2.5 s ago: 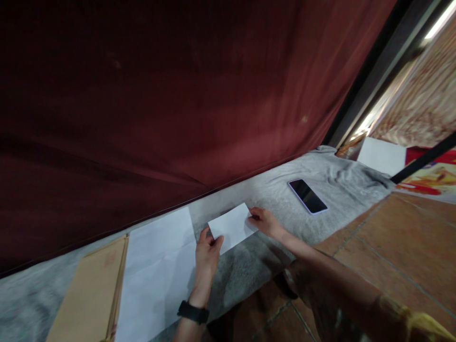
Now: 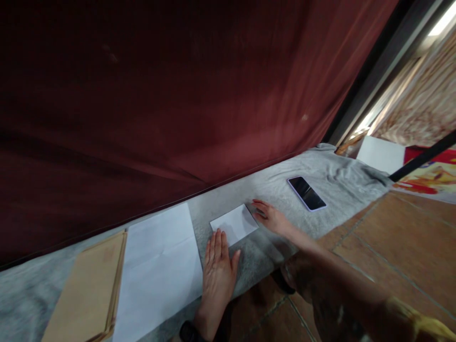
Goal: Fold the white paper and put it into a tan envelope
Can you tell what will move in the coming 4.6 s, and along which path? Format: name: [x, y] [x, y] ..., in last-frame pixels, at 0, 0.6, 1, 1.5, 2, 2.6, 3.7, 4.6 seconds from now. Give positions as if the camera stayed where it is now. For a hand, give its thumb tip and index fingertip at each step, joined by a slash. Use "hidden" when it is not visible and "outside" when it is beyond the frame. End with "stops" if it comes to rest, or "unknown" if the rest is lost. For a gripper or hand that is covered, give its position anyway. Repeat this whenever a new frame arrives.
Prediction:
left hand: [236, 253]/[225, 233] [233, 235]/[221, 222] [231, 235]/[217, 223] [231, 234]/[218, 221] [230, 236]/[228, 220] [230, 237]/[228, 223] [227, 237]/[228, 223] [225, 237]/[226, 223]
right hand: [254, 217]/[248, 207] [236, 235]/[230, 222] [242, 227]/[240, 212] [247, 218]/[246, 205] [230, 233]/[223, 220] [232, 232]/[227, 223] stops

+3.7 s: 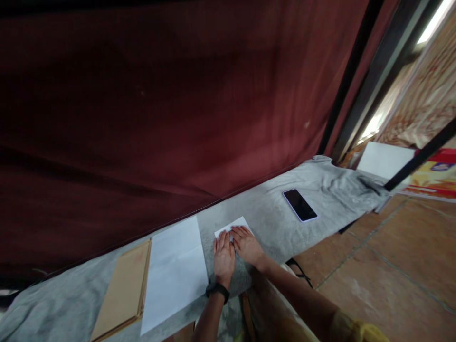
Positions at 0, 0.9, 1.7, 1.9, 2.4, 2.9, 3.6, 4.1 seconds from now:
left hand: [229, 245]/[230, 233] [227, 246]/[229, 233] [227, 246]/[226, 234] [228, 246]/[227, 234] [228, 247]/[229, 235] [226, 248]/[223, 234] [227, 252]/[222, 236] [233, 257]/[231, 240]
right hand: [234, 242]/[229, 233] [233, 242]/[229, 232] [231, 243]/[228, 232] [233, 243]/[228, 233] [235, 242]/[229, 234] [237, 239]/[234, 229] [238, 237]/[236, 226] [237, 242]/[233, 231]

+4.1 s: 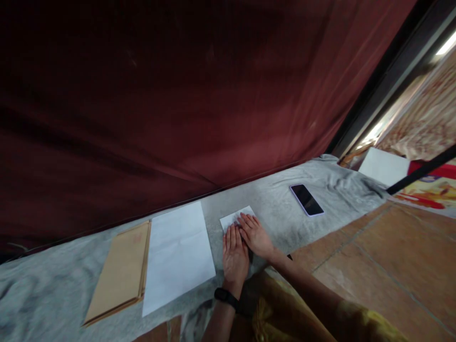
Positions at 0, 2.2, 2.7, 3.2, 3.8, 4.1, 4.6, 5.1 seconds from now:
left hand: [239, 245]/[238, 228] [247, 250]/[235, 233] [246, 249]/[236, 234] [246, 248]/[235, 234] [246, 249]/[237, 234] [247, 250]/[236, 234] [244, 252]/[238, 236] [245, 254]/[233, 239]

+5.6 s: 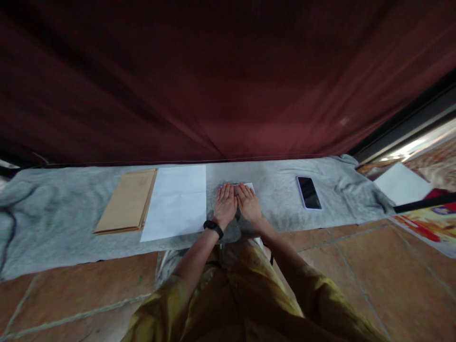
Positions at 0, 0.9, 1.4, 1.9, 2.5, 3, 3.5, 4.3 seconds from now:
tan envelope: [127, 199] [127, 199] [127, 199] [128, 197] [129, 195] [121, 197] [78, 179] [205, 181]
left hand: [234, 198]/[232, 186] [231, 203]/[224, 191] [198, 212]/[187, 198] unknown
right hand: [239, 197]/[237, 188] [252, 200]/[254, 189] [241, 209]/[239, 198] [242, 209]/[240, 198] [242, 208]/[240, 197] [242, 209]/[240, 197] [242, 209]/[240, 197] [233, 202]/[229, 195]

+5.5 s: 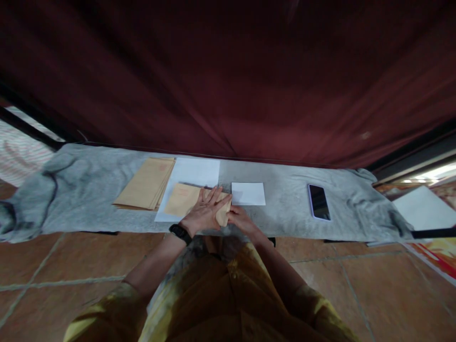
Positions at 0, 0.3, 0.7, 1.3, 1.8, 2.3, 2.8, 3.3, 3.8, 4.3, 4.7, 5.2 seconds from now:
left hand: [219, 228]/[230, 197] [220, 228]/[229, 195] [219, 227]/[228, 194] [217, 221]/[223, 189] [222, 220]/[223, 186] [221, 217]/[226, 188] [219, 220]/[224, 189] [220, 219]/[224, 187] [221, 217]/[221, 185] stops
right hand: [225, 215]/[221, 214] [224, 214]/[221, 214] [226, 213]/[222, 213] [227, 212]/[229, 200] [232, 210]/[223, 209] [224, 208]/[223, 210] [222, 204]/[223, 200] [227, 201]/[223, 200] [257, 196]/[264, 190] [264, 194]/[264, 194] [266, 201]/[263, 201] [261, 203]/[259, 205]

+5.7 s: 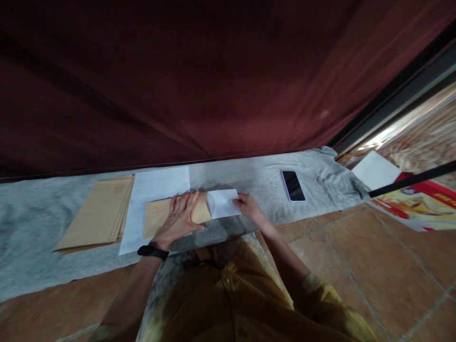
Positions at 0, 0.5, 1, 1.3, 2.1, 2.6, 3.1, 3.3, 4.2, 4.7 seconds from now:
tan envelope: [176, 214] [183, 211] [187, 210] [188, 210] [195, 204] [217, 182] [221, 188] stops
left hand: [204, 225]/[198, 193] [208, 226]/[204, 192] [212, 226]/[207, 192] [211, 226]/[209, 193] [214, 225]/[215, 193] [225, 211]/[208, 198] [219, 212]/[202, 199] [215, 215]/[202, 199] [211, 216]/[218, 207] [211, 217]/[218, 209]
right hand: [234, 203]/[233, 206] [220, 207]/[216, 205] [219, 208]/[216, 209] [220, 210]/[218, 214] [224, 209]/[222, 206] [231, 204]/[232, 202] unknown

